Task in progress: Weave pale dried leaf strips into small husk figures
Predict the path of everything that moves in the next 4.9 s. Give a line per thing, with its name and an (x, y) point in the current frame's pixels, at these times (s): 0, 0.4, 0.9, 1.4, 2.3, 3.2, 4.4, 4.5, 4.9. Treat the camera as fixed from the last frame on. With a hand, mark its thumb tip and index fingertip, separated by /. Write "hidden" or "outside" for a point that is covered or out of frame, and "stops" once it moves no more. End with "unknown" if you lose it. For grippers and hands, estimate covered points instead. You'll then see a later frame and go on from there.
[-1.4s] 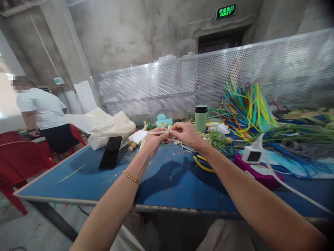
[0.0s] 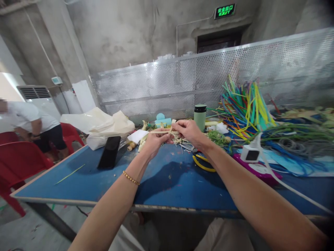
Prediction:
left hand: (174, 135)/(172, 133) (170, 130)/(167, 133) (169, 130)/(167, 135) (168, 130)/(166, 135) (169, 130)/(170, 136) (173, 137)/(170, 138) (174, 135)/(172, 138) stops
right hand: (170, 125)/(174, 132) (168, 133)/(171, 134) (166, 134)/(170, 135) (167, 135)/(171, 135) (168, 130)/(172, 134) stops

